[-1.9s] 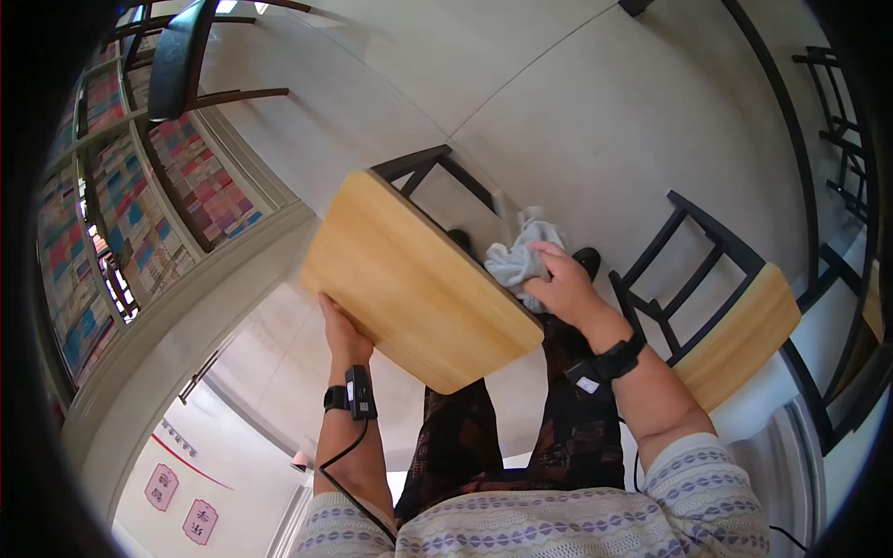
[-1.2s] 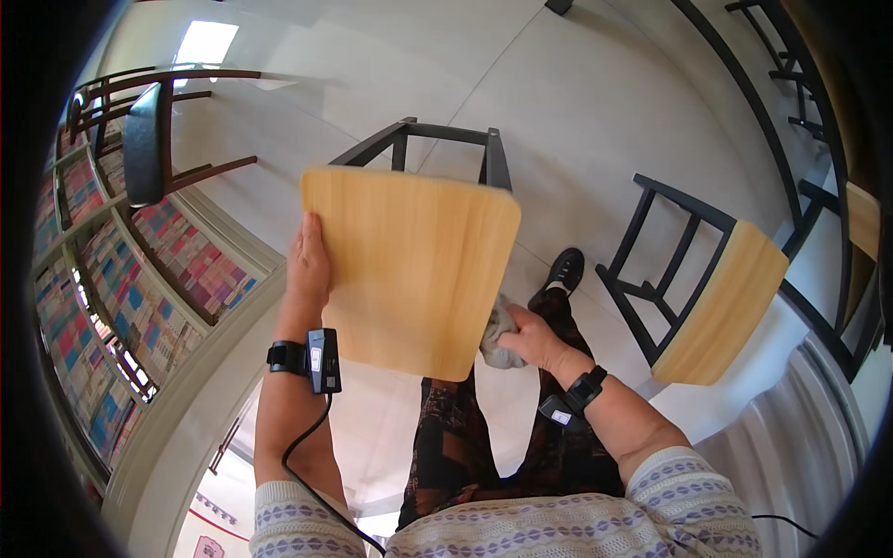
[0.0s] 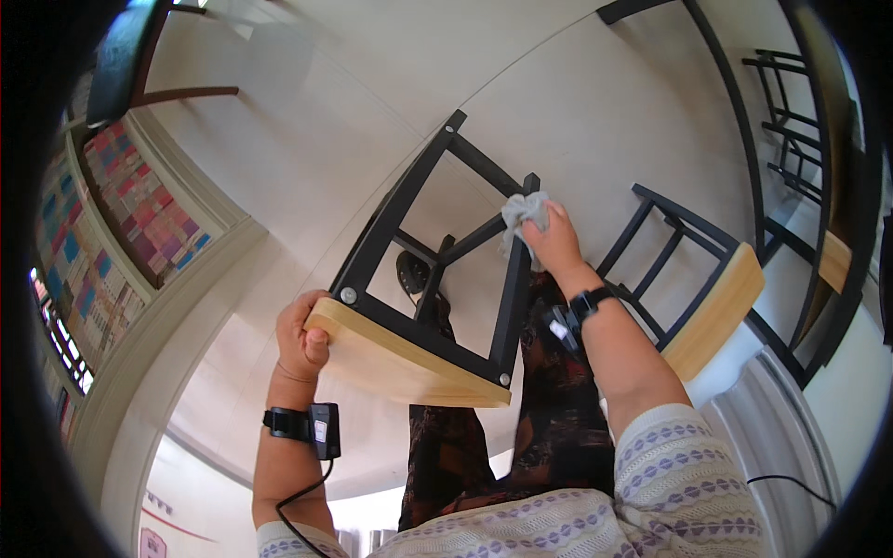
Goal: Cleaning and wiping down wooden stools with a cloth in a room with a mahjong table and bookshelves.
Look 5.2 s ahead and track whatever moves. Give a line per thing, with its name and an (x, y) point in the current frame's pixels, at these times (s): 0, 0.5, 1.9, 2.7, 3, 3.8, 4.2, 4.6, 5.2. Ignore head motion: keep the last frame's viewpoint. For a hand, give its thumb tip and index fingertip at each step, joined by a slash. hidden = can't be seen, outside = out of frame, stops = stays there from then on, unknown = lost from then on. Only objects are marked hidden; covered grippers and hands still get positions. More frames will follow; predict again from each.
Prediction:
wooden stool with black legs: (426, 293) (426, 278) (421, 320) (425, 323) (425, 325) (430, 348) (423, 328) (421, 324) (437, 331)
light grey cloth: (525, 218) (518, 187) (493, 182) (512, 190) (536, 251) (410, 289) (474, 192) (493, 188) (495, 227)
left hand: (322, 330)/(327, 299) (318, 290)/(319, 280) (384, 383)/(367, 342) (401, 382)/(378, 338) (399, 384)/(376, 340) (393, 393)/(372, 351) (403, 385)/(379, 341) (408, 377)/(386, 334) (421, 361)/(392, 324)
right hand: (524, 227)/(536, 204) (521, 185)/(525, 175) (498, 219)/(488, 206) (511, 229)/(501, 215) (543, 270)/(538, 258) (423, 314)/(434, 281) (485, 163)/(501, 162) (507, 163)/(517, 170) (495, 211)/(502, 206)

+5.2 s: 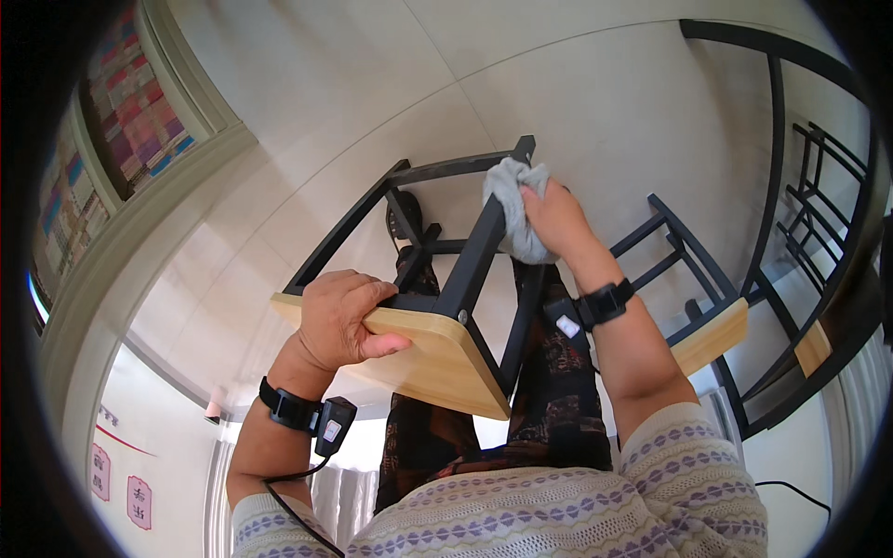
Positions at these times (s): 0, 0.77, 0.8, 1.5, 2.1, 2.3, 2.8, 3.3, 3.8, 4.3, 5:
wooden stool with black legs: (433, 307) (420, 302) (418, 303) (431, 243) (412, 242) (413, 244) (398, 260) (391, 263) (395, 260) (394, 272) (400, 257)
light grey cloth: (516, 204) (514, 279) (520, 279) (577, 271) (579, 287) (619, 243) (368, 141) (370, 99) (350, 127) (325, 219) (402, 77)
left hand: (415, 345)/(388, 293) (270, 299)/(301, 291) (273, 298)/(306, 288) (235, 187)/(278, 191) (224, 240)/(263, 221) (227, 263)/(268, 238) (247, 291)/(285, 261) (267, 314)/(303, 281) (276, 320)/(304, 277) (265, 317)/(297, 273) (265, 319)/(298, 272)
right hand: (524, 188)/(529, 183) (512, 279)/(508, 267) (517, 280)/(510, 270) (584, 266)/(560, 258) (588, 283)/(578, 274) (635, 234)/(622, 227) (379, 161)/(384, 134) (357, 92)/(381, 85) (343, 132)/(367, 115) (333, 234)/(335, 204) (408, 95)/(422, 78)

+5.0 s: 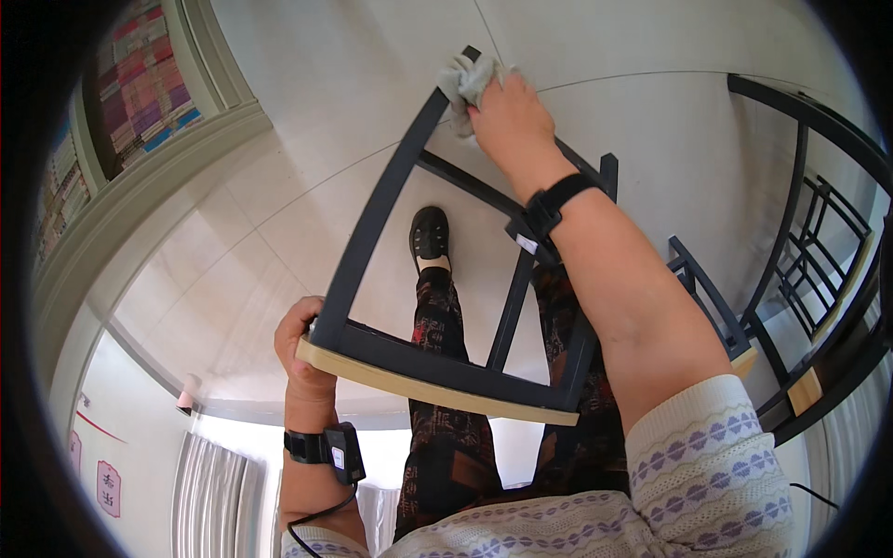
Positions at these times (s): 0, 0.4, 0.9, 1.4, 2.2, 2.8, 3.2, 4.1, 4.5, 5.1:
wooden stool with black legs: (460, 300) (479, 299) (500, 303) (520, 309) (529, 311) (522, 313) (528, 312) (534, 314) stops
light grey cloth: (469, 84) (557, 162) (540, 108) (581, 198) (582, 173) (589, 183) (599, 223) (614, 234) (622, 234) (721, 250)
left hand: (295, 369)/(325, 300) (342, 371)/(355, 310) (398, 372)/(393, 308) (471, 387)/(434, 322) (482, 384)/(445, 318) (487, 377)/(449, 311) (481, 376)/(444, 308) (468, 381)/(436, 309) (461, 380)/(429, 304) (454, 375)/(431, 302)
right hand: (474, 106)/(491, 89) (568, 183)/(579, 170) (544, 130)/(556, 110) (597, 201)/(604, 188) (593, 173)/(601, 153) (596, 186)/(613, 165) (614, 233)/(630, 223) (616, 248)/(626, 224) (630, 236)/(645, 216) (735, 266)/(747, 253)

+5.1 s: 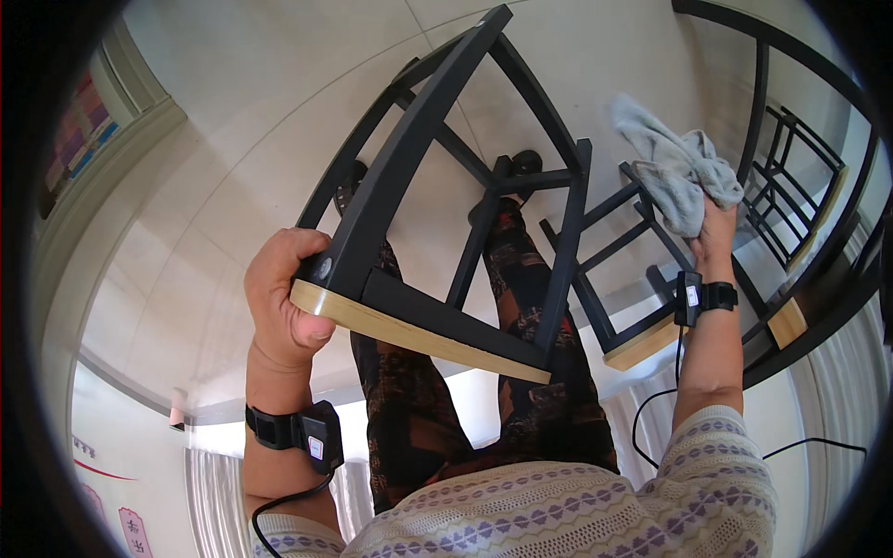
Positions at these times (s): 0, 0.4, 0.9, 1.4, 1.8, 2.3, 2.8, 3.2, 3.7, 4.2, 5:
wooden stool with black legs: (435, 244) (436, 248) (438, 247) (440, 255) (420, 248) (419, 223) (420, 240) (421, 255) (435, 260) (452, 276) (450, 278)
light grey cloth: (678, 167) (583, 168) (612, 167) (577, 120) (609, 90) (655, 96) (600, 82) (554, 154) (537, 55) (439, 114) (445, 110)
left hand: (328, 326)/(322, 249) (330, 329)/(326, 249) (329, 326)/(326, 249) (400, 305)/(352, 240) (463, 293)/(374, 210) (586, 342)/(491, 264) (596, 368)/(522, 309) (593, 376)/(538, 327) (590, 323)/(546, 294) (598, 324)/(568, 304) (592, 322)/(566, 306)
right hand: (697, 184)/(710, 171) (581, 186)/(601, 153) (611, 164)/(636, 151) (572, 146)/(610, 102) (603, 117)/(654, 75) (662, 107)/(697, 84) (594, 97)/(625, 51) (561, 207)/(563, 153) (541, 53)/(542, 38) (454, 132)/(439, 107) (453, 114)/(449, 91)

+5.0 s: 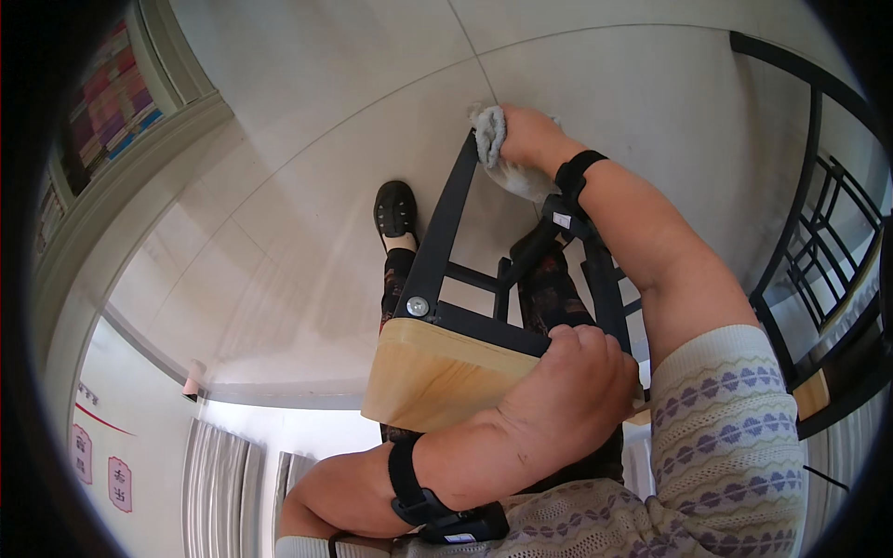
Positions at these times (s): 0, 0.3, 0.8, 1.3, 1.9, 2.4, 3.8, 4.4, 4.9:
wooden stool with black legs: (481, 321) (483, 319) (473, 311) (476, 315) (477, 296) (555, 313) (838, 287) stops
light grey cloth: (495, 144) (569, 125) (545, 179) (547, 182) (663, 178) (646, 342) (654, 396) (624, 401) (752, 362)
wooden stool with black legs: (658, 353) (658, 353) (658, 353) (658, 353) (658, 353) (658, 353) (737, 363) (758, 376) (758, 376)
left hand: (615, 398)/(592, 380) (618, 401)/(597, 380) (607, 396)/(582, 371) (607, 391)/(584, 371) (606, 374)/(569, 323) (376, 10)/(359, 38) (799, 246)/(800, 177) (787, 250)/(790, 196) unknown
right hand: (503, 149)/(501, 123) (555, 129)/(552, 106) (556, 210)/(551, 153) (563, 200)/(558, 162) (661, 199)/(675, 168) (650, 363)/(662, 332) (668, 393)/(661, 384) (651, 406)/(643, 405) (778, 349)/(775, 340)

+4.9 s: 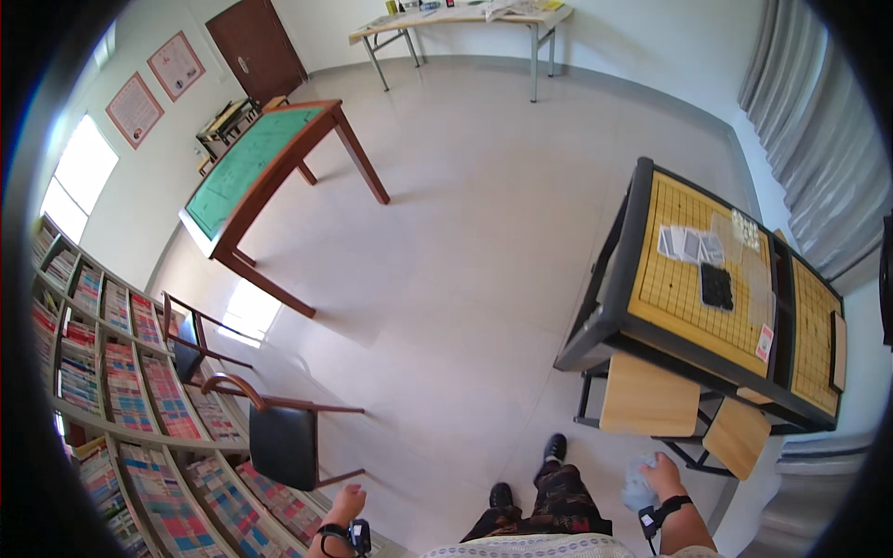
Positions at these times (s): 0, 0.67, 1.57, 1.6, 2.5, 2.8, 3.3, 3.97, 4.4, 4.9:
light grey cloth: (639, 484) (493, 215) (578, 112) (581, 105) (664, 152) (687, 156) (694, 182) (707, 203) (718, 218) (714, 232)
wooden stool with black legs: hidden (720, 224) (720, 224) (720, 224) (720, 224) (720, 224) (720, 224) (720, 224) (725, 229) (702, 221)
left hand: (363, 491)/(360, 486) (351, 428)/(352, 430) (387, 224)/(385, 233) (391, 218)/(389, 227) (525, 98)/(522, 102) (554, 116)/(554, 121) (625, 126)/(626, 130) (704, 197)/(701, 204) (712, 218)/(702, 231) (685, 204)/(674, 216)
right hand: (642, 467)/(655, 457) (511, 187)/(508, 190) (600, 116)/(586, 113) (604, 110)/(589, 106) (676, 155)/(673, 155) (698, 162)/(692, 155) (704, 190)/(701, 188) (713, 200)/(707, 214) (704, 204)/(714, 215) (701, 225)/(714, 227)

